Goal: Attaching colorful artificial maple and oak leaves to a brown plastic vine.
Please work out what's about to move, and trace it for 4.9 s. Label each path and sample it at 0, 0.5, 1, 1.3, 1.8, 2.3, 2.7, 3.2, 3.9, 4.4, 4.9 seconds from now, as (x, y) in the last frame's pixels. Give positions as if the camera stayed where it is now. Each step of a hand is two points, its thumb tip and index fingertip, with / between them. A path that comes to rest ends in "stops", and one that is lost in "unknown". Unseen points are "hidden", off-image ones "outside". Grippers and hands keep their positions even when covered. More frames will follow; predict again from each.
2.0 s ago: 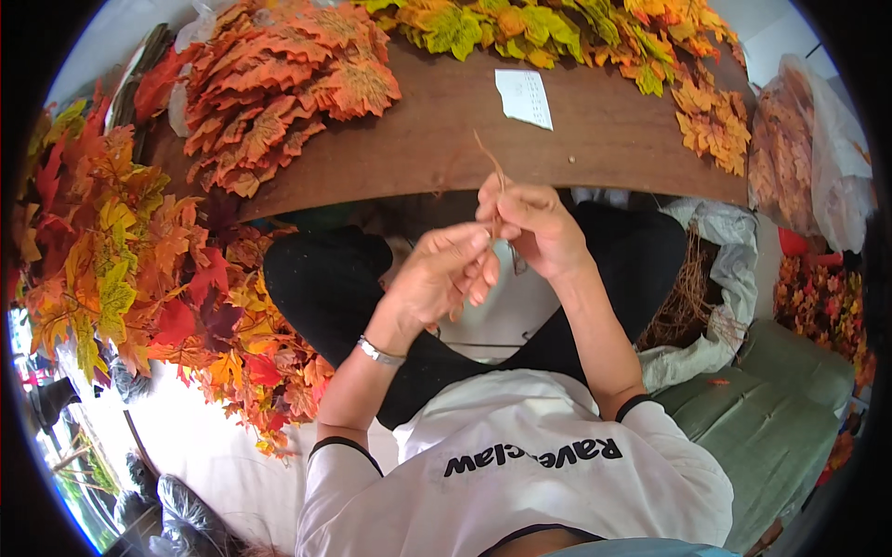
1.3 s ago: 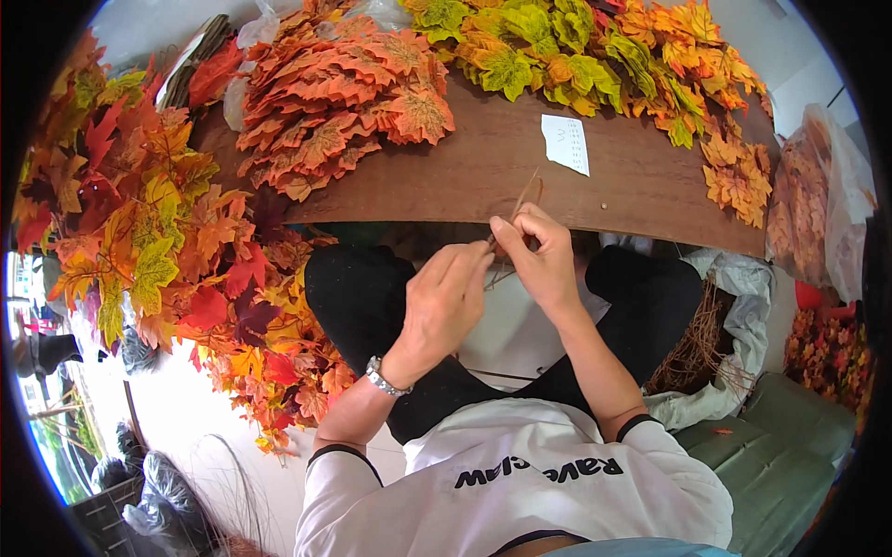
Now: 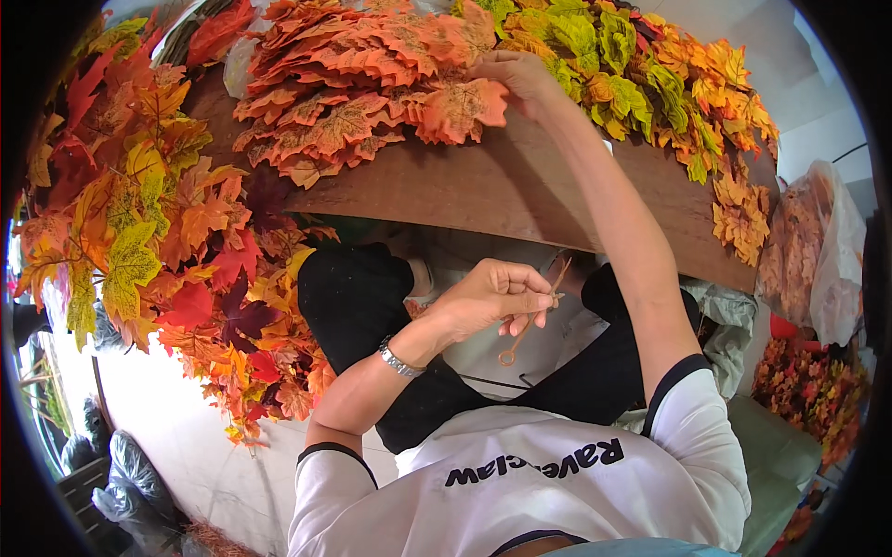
brown plastic vine: (551, 295) (549, 299) (544, 295) hidden hidden hidden (586, 302) (568, 301) (563, 296) (555, 295) (561, 316)
coral-orange maple leaf pair: (463, 100) (503, 103) (483, 59) (537, 84) (615, 132) (671, 179) (622, 281) (594, 232) (593, 224) (614, 259) (594, 292)
left hand: (552, 300)/(551, 304) (553, 294)/(556, 290) (551, 286)/(552, 283) (560, 283)/(561, 280) (587, 267)/(586, 265) (585, 276)/(579, 277) (579, 280)/(584, 267) (571, 278)/(568, 272) (562, 272)/(558, 259) (555, 273)/(563, 255) (546, 261)/(556, 240)
right hand: (473, 66)/(472, 68) (517, 96)/(509, 106) (466, 36)/(434, 42) (485, 51)/(464, 50) (533, 50)/(524, 36) (616, 169)/(608, 147) (642, 299)/(619, 262) (602, 270)/(585, 264) (588, 269)/(574, 262) (584, 286)/(574, 264) (582, 305)/(571, 280)

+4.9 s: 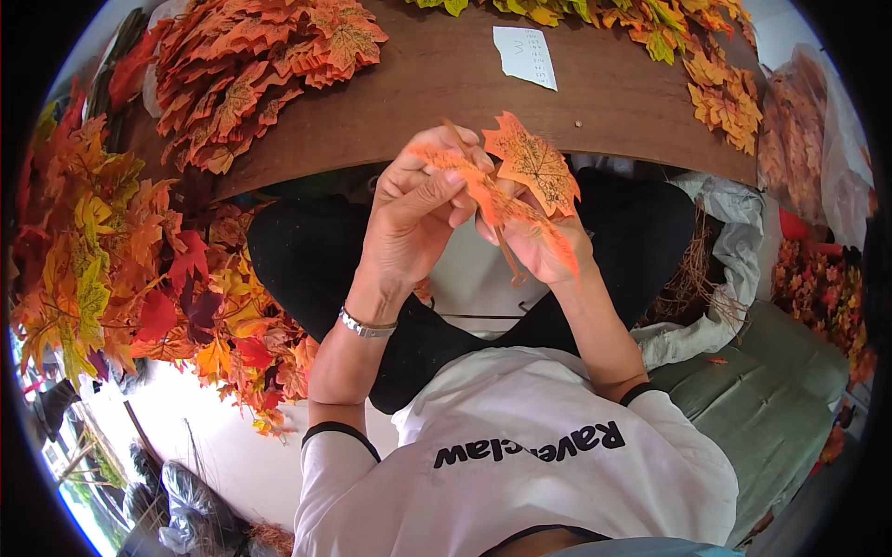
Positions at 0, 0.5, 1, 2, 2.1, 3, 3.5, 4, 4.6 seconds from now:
brown plastic vine: (493, 230) (465, 228) (486, 207) (490, 221) (490, 221) (459, 201) stops
coral-orange maple leaf pair: (513, 188) (486, 193) (544, 222) (531, 218) (531, 218) (511, 188) (508, 230) (523, 229) (530, 203)
yellow-green maple leaf pair: hidden hidden hidden hidden hidden hidden (432, 133) (506, 152) (443, 89)
left hand: (453, 166)/(464, 139) (437, 185)/(433, 171) (489, 197)/(486, 184) (498, 209)/(493, 205) (499, 209)/(492, 206) (465, 190)/(453, 189) (459, 175)/(460, 159) (474, 186)/(473, 168) (466, 178)/(453, 176)
right hand: (520, 211)/(501, 183) (522, 200)/(504, 188) outside outside outside unknown

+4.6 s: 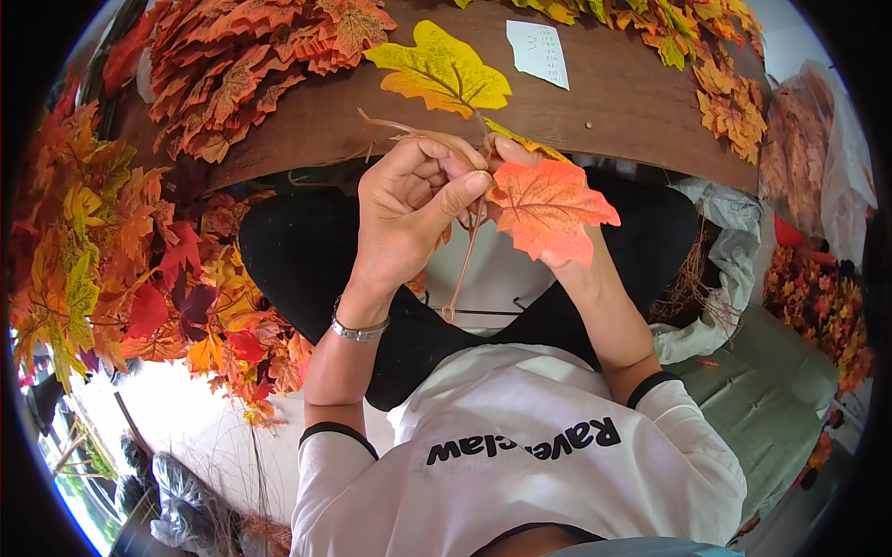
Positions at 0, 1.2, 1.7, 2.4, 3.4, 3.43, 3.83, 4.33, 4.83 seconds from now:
brown plastic vine: (478, 209) (478, 231) (473, 231) (491, 230) (447, 238) (448, 236) (510, 226) (483, 242) (496, 222)
coral-orange maple leaf pair: (546, 209) (547, 206) (546, 220) (539, 211) (435, 297) (434, 297) (506, 285) (476, 302) (532, 307)
yellow-green maple leaf pair: (460, 84) (516, 106) (530, 122) (472, 142) (462, 163) (470, 165) (493, 160) (501, 182) (501, 186)
amber maple leaf pair: hidden hidden hidden hidden hidden hidden (740, 97) (735, 92) (641, 113)
left hand: (482, 180)/(467, 176) (477, 184)/(466, 168) (475, 186)/(469, 160) (473, 197)/(471, 164) (434, 180)/(434, 164) (434, 183)/(433, 167) (472, 189)/(477, 177) (475, 197)/(470, 183) (491, 182)/(484, 176)
right hand: (510, 171)/(495, 159) (513, 170)/(481, 168) (541, 163)/(490, 149) (512, 170)/(488, 147) (565, 166)/(550, 165) (590, 148)/(580, 152) (732, 94)/(735, 92) (752, 92)/(750, 96) (668, 128)/(654, 104)

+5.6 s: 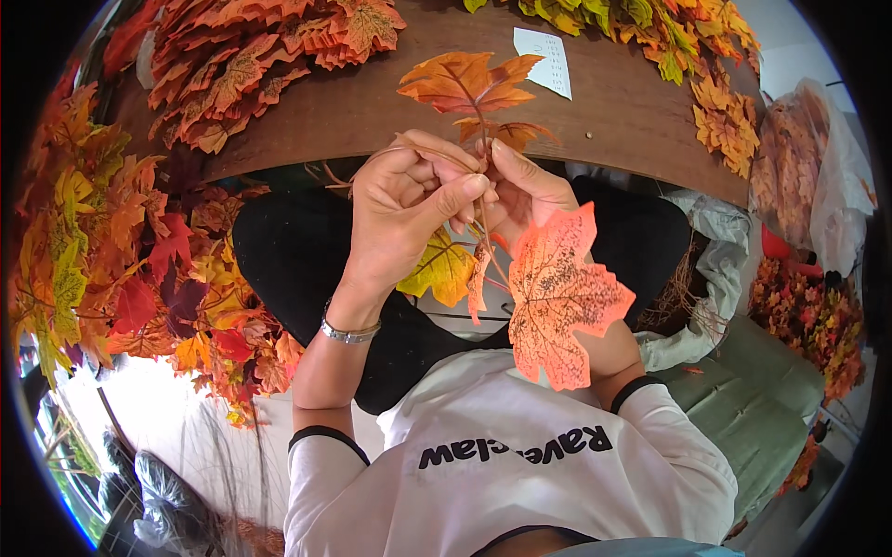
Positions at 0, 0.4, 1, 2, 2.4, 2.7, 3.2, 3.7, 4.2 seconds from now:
brown plastic vine: (479, 212) (484, 212) (483, 208) (463, 149) (467, 154) (448, 204) (410, 203) (388, 176) (409, 187)
coral-orange maple leaf pair: (555, 295) (560, 295) (567, 280) (599, 267) (562, 306) (554, 294) (468, 301) (452, 273) (439, 284)
yellow-green maple leaf pair: (439, 267) (440, 268) (439, 274) (490, 251) (466, 269) (492, 338) (455, 322) (441, 309) (437, 313)
amber maple leaf pair: (474, 95) (475, 101) (471, 111) (547, 153) (536, 196) (529, 235) (491, 214) (498, 200) (484, 205)
coral-orange maple leaf pair: hidden hidden hidden hidden hidden hidden outside (334, 12) (414, 80)
left hand: (476, 180)/(469, 171) (479, 183)/(472, 173) (478, 174)/(465, 152) (412, 134)/(429, 126) (462, 161)/(465, 146) (493, 268)/(492, 256) (443, 233)/(441, 220) (427, 217)/(427, 209) (424, 212)/(412, 205)
right hand: (505, 146)/(479, 151) (511, 148)/(476, 157) (494, 162)/(480, 175) (546, 187)/(534, 183) (522, 221)/(506, 214) (493, 250)/(472, 253) (478, 244)/(457, 229) outside/(375, 3) (503, 59)/(504, 73)

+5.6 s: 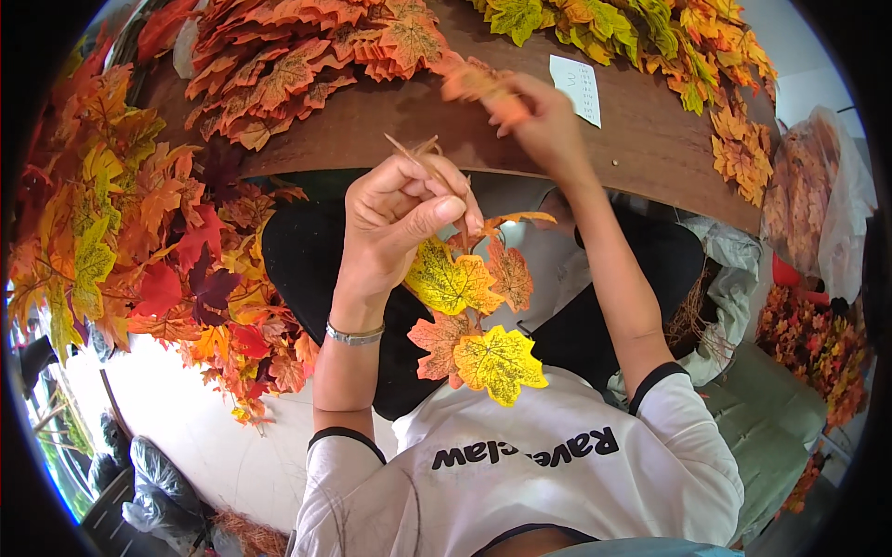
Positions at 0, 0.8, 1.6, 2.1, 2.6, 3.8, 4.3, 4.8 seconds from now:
brown plastic vine: (446, 188) (478, 177) (482, 179) (481, 174) (466, 150) (441, 165) (450, 156) (468, 127)
coral-orange maple leaf pair: (474, 317) (467, 343) (464, 349) (466, 357) (425, 306) (475, 314) (495, 265) (477, 273)
yellow-green maple leaf pair: (477, 323) (484, 340) (478, 349) (484, 350) (467, 299) (509, 302) (519, 254) (510, 261)
amber maple leaf pair: (513, 223) (487, 230) (488, 235) (481, 240) hidden (515, 237) (510, 200) (521, 202)
coral-orange maple leaf pair: (481, 86) (536, 116) (543, 123) (564, 147) (568, 159) (582, 150) (560, 126) (582, 118)
yellow-orange oak leaf sprig: hidden hidden hidden hidden hidden (746, 43) (722, 10) (750, 20)
left hand: (453, 201)/(449, 192) (483, 193)/(456, 169) (486, 196)/(468, 179) (491, 193)/(481, 171) (471, 168)/(463, 132) (483, 179)/(473, 134) (486, 172)/(477, 144) (509, 160)/(498, 144)
right hand: (491, 107)/(488, 97) (517, 161)/(497, 145) (523, 165)/(502, 146) (519, 187)/(504, 168) (515, 200)/(512, 154) (747, 55)/(743, 53) (720, 20)/(727, 33) (739, 26)/(731, 17)

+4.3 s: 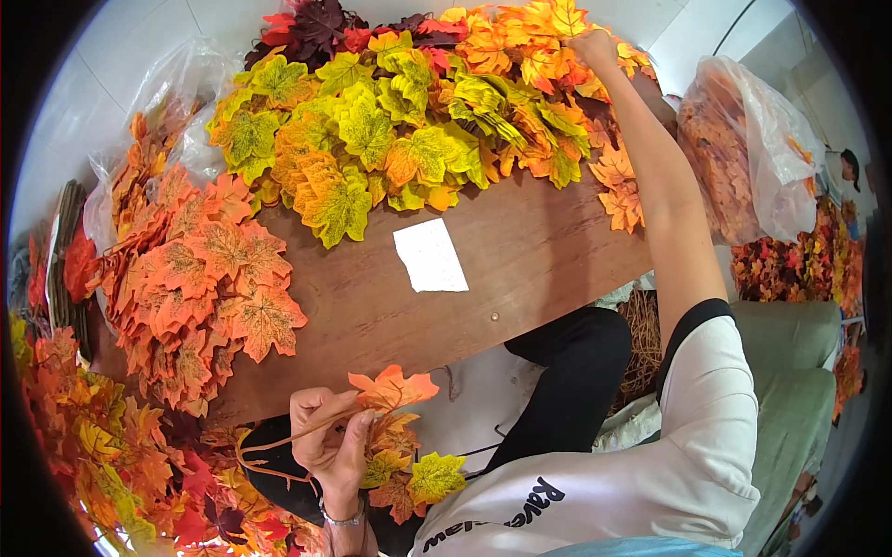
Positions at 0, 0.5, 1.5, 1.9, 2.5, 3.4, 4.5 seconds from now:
brown plastic vine: (332, 418) (335, 387) (334, 417) (338, 414) (339, 414) (343, 393) (342, 539)
coral-orange maple leaf pair: (399, 490) (386, 502) (383, 538) (384, 536) (385, 536) hidden hidden
yellow-green maple leaf pair: (415, 473) (407, 485) (401, 528) (402, 525) (403, 525) (399, 483) outside
amber maple leaf pair: (393, 432) (400, 435) (396, 493) (398, 490) (398, 490) hidden hidden
coral-orange maple leaf pair: (393, 387) (415, 392) (426, 458) (429, 457) (430, 456) (518, 442) outside
yellow-orange oak leaf sprig: (564, 28) (595, 27) (367, 344) (369, 350) (371, 350) (431, 452) outside
left hand: (367, 414)/(348, 398) (378, 400)/(364, 392) (381, 435)/(346, 409) (384, 434)/(349, 409) (384, 432)/(350, 407) (356, 410)/(348, 379) outside
right hand: (567, 40)/(579, 50) (586, 43)/(575, 35) (395, 397)/(373, 401) (396, 399)/(374, 404) (397, 399)/(375, 403) (408, 443)/(400, 427) (384, 436)/(369, 433)

